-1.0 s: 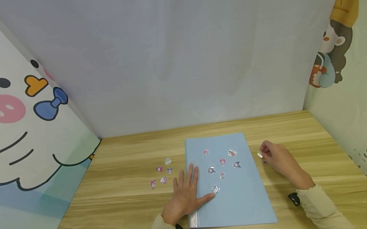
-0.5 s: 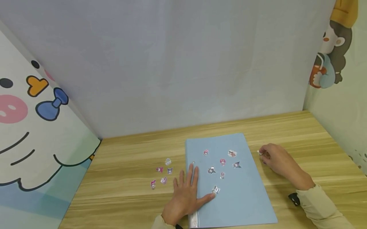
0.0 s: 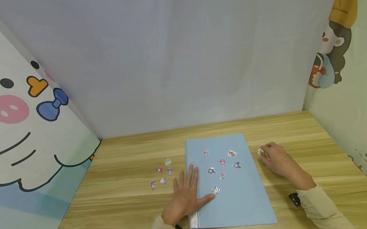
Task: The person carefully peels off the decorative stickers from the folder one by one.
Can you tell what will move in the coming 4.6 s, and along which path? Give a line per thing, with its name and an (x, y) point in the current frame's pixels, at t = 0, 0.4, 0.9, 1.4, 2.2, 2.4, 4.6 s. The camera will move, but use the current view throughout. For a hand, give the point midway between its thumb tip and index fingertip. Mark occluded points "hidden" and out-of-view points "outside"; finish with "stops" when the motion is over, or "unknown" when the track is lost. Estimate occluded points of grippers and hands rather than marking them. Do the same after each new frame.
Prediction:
right hand: (252, 153) (251, 155) (249, 156) (243, 159) (234, 163) (233, 162) (231, 160)

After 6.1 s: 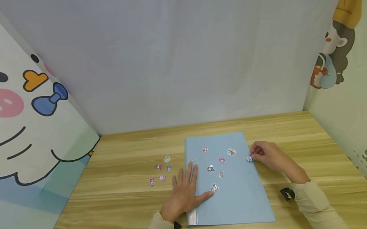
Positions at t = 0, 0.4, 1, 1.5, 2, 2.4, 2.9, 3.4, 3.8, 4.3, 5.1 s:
purple pointy-eared character sticker: (250, 158) (258, 155) (265, 153) (268, 153) stops
right hand: (246, 154) (252, 151) (260, 149) (262, 149) (260, 149) (260, 150) (253, 151) (237, 156) (226, 164) (218, 171) (217, 171)

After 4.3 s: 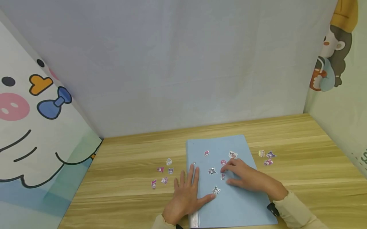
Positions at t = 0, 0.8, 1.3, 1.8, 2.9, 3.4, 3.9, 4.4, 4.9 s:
small pale pink and lilac sticker: (222, 177) (223, 177) (223, 177) (223, 177) (241, 171) (250, 166) (258, 162) stops
right hand: (219, 173) (219, 173) (219, 173) (220, 172) (235, 167) (244, 161) (252, 159) stops

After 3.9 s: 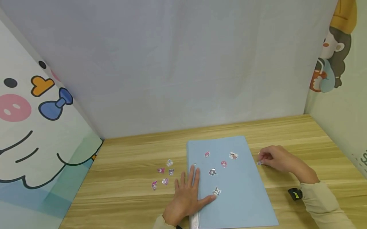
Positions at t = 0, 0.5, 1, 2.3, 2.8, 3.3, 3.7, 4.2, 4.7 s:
right hand: (253, 159) (254, 158) (253, 160) (226, 176) (217, 184) (213, 187) stops

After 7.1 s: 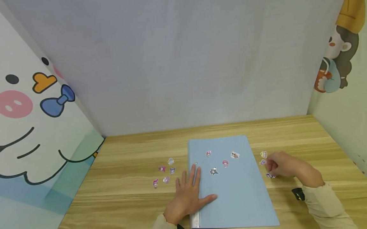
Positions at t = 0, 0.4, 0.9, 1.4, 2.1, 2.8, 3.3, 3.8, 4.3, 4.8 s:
right hand: (264, 168) (263, 168) (261, 169) (254, 166) (228, 166) (216, 170) stops

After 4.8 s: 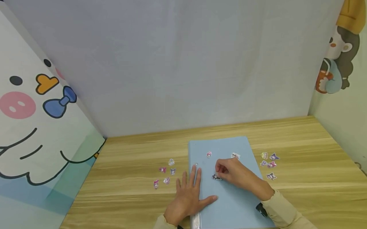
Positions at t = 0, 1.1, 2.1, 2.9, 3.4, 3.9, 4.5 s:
dark-hooded character sticker: (217, 177) (227, 173) (240, 160) (258, 150) (262, 149) stops
right hand: (214, 170) (221, 168) (235, 156) (252, 147) (257, 146) (255, 148) (254, 148)

